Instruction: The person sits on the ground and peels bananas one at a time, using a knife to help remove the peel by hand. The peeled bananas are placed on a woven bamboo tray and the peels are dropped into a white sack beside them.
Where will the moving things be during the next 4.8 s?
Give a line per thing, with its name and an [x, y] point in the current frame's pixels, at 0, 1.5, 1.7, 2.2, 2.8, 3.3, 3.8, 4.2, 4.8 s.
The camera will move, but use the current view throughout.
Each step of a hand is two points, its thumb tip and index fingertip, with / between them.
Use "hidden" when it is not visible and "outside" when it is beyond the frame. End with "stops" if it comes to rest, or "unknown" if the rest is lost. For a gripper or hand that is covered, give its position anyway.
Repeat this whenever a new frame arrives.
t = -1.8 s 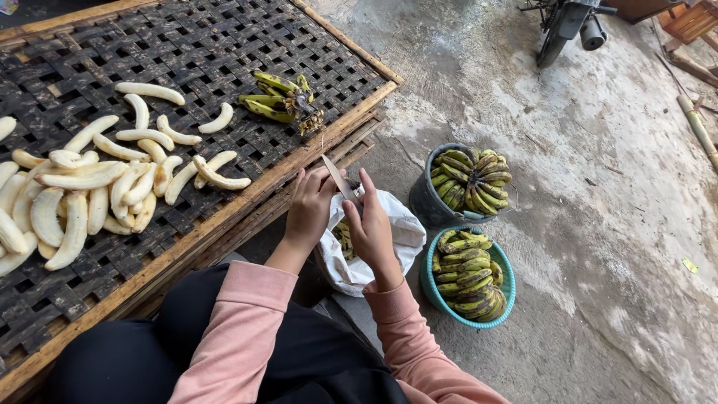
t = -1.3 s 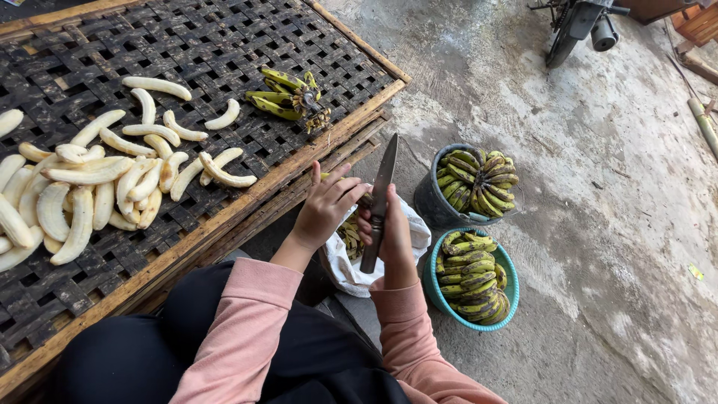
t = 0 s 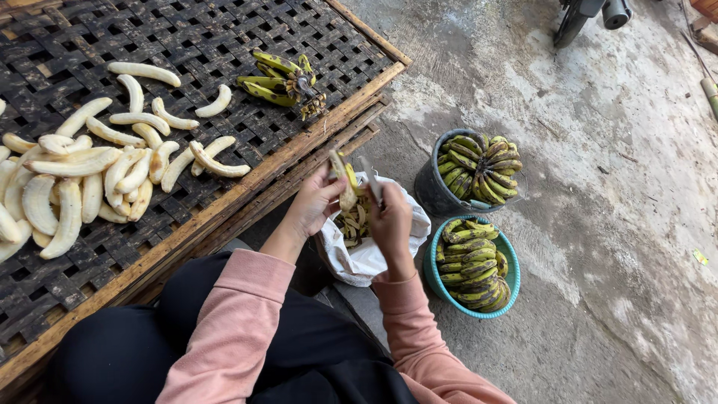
kitchen knife: [374, 186] [394, 174] [408, 178] [354, 187] [390, 199] [405, 202] [390, 188] [393, 185] [383, 180]
banana: [342, 180] [360, 188] [346, 182] [343, 178] [359, 191] [350, 199] [360, 189] [361, 186] [312, 161]
banana peel: hidden hidden hidden hidden [374, 190] [381, 197] [365, 225] [365, 225] hidden
left hand: [344, 178]/[345, 158] [356, 185]/[364, 174] [343, 175]/[354, 167] [349, 179]/[349, 165] [361, 188]/[362, 186] [356, 196]/[359, 191] [365, 202]/[357, 186] [365, 198]/[357, 181] [311, 160]/[309, 139]
right hand: [370, 190]/[372, 186] [383, 170]/[376, 172] [393, 173]/[392, 171] [352, 192]/[361, 185] [378, 186]/[373, 190] [398, 191]/[396, 200] [371, 191]/[377, 180] [374, 182]/[374, 175] [381, 192]/[386, 179]

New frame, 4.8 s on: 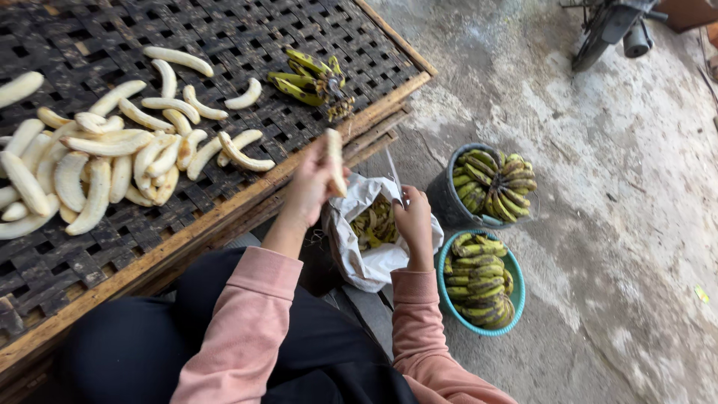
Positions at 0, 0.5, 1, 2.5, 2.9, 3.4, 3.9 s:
kitchen knife: [398, 187] [276, 84] [373, 109] [396, 199] [393, 240] [372, 197] [436, 194]
banana: [335, 163] [179, 161] stops
banana: hidden [310, 80] [342, 96] [376, 181] [327, 150] [351, 164] [377, 219]
left hand: [332, 161]/[331, 140] [220, 132]/[175, 112] [280, 125]/[266, 107] [375, 185]/[380, 168] [335, 153]/[324, 126] [364, 172]/[350, 143] [376, 225]/[389, 217]
right hand: [395, 199]/[401, 186] [282, 94]/[286, 78] [359, 94]/[364, 87] [411, 180]/[382, 188] [406, 223]/[389, 230] [376, 212]/[387, 187] [443, 193]/[439, 175]

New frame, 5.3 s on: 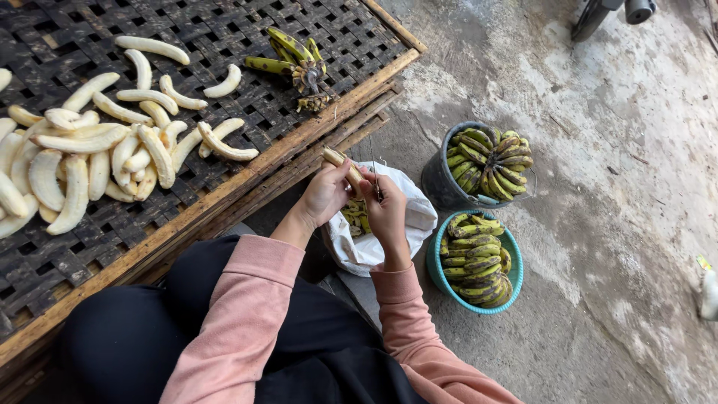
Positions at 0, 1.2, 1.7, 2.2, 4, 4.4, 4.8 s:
kitchen knife: [377, 186] [390, 163] [393, 161] [399, 135] hidden [364, 116] [318, 18]
banana: [344, 167] [359, 173] [363, 168] [338, 158] [281, 133] [184, 138] [192, 151]
left hand: [346, 158]/[357, 165] [373, 198]/[358, 163] [378, 168]/[372, 150] [360, 144]/[355, 145] [292, 110]/[262, 112] [250, 109]/[198, 114] [256, 112]/[206, 101]
right hand: [364, 181]/[366, 176] [374, 172]/[370, 172] [380, 154]/[375, 157] [365, 142]/[361, 144] [315, 131]/[317, 117] [331, 133]/[327, 117] [302, 13]/[307, 7]

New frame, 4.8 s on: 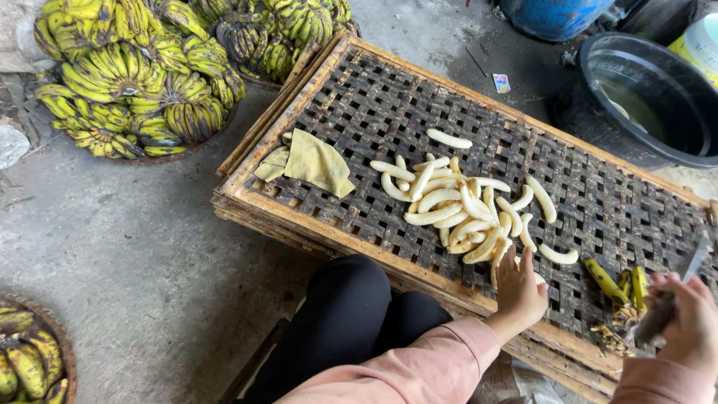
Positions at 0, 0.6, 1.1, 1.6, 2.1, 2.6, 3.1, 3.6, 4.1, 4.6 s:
kitchen knife: [675, 292] [680, 326] [641, 304] [688, 322] outside [630, 357] [589, 266] [603, 286] outside [577, 403]
banana: hidden hidden hidden [601, 276] [601, 276] [601, 276] [600, 261] [603, 255] [567, 349] outside
banana bunch stalk: [624, 322] [624, 322] [628, 317] [673, 293] outside outside hidden hidden hidden hidden
left hand: [545, 282]/[525, 242] [560, 293]/[549, 264] [560, 298]/[555, 277] [570, 311]/[565, 290] outside/[626, 364] [594, 396]/[589, 365] [537, 289]/[528, 272] [548, 292]/[539, 280] [567, 368]/[553, 368] [553, 396]/[569, 383]
right hand: [665, 275]/[673, 276] [652, 303]/[662, 308] [614, 316]/[658, 333] [677, 286]/[696, 298] outside outside [570, 270]/[597, 281] [582, 265]/[585, 277] [564, 403]/[583, 400] outside

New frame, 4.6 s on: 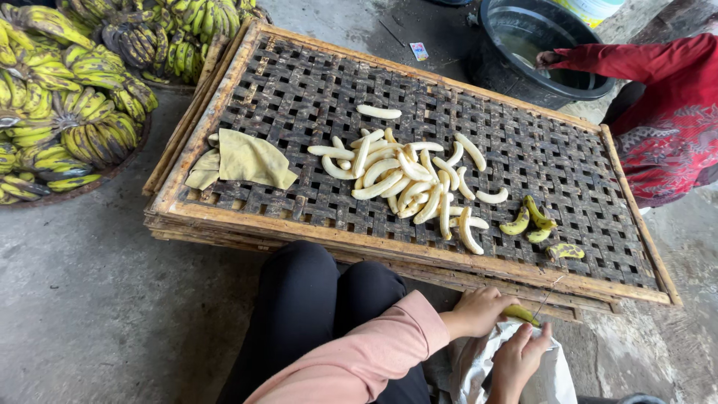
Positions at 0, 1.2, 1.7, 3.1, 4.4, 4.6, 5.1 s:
kitchen knife: [532, 318] [533, 327] [540, 370] [594, 386] [516, 378] [507, 325] [512, 331]
banana: [519, 313] [510, 304] [529, 317] [530, 302] [530, 289] [525, 283] [523, 294]
left hand: [513, 318]/[523, 303] [528, 316]/[530, 307] [539, 326]/[553, 315] [533, 312]/[542, 293] [524, 293]/[520, 290] [518, 281]/[518, 293] [521, 291]/[519, 304]
right hand: [525, 325]/[545, 321] [529, 332]/[537, 328] [565, 358]/[536, 353] [552, 349]/[554, 347] [540, 351]/[559, 341] [505, 336]/[532, 317] [505, 341]/[522, 319]

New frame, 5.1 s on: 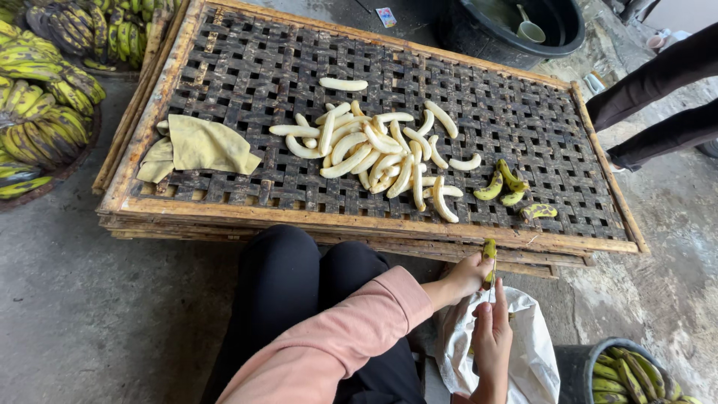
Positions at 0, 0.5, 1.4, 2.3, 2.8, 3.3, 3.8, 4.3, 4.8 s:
kitchen knife: [491, 294] [477, 286] [516, 358] [495, 348] [514, 352] [533, 365] [515, 332] [524, 324] [522, 354]
banana: [489, 260] [491, 260] [473, 317] [485, 321] [487, 329] [484, 319] [486, 306] [498, 305] [480, 288]
left hand: [499, 255]/[498, 267] [495, 245]/[506, 257] [483, 307]/[478, 325] [492, 321]/[495, 322] [492, 311]/[493, 327] [493, 314]/[496, 313] [486, 314]/[494, 297] [495, 332]/[502, 295] [489, 286]/[484, 275]
right hand: [486, 304]/[501, 282] [475, 306]/[499, 279] [528, 349]/[522, 334] [496, 332]/[489, 327] [507, 339]/[493, 331] [529, 353]/[513, 349] [491, 324]/[493, 322] [508, 312]/[510, 312] [497, 331]/[513, 324]

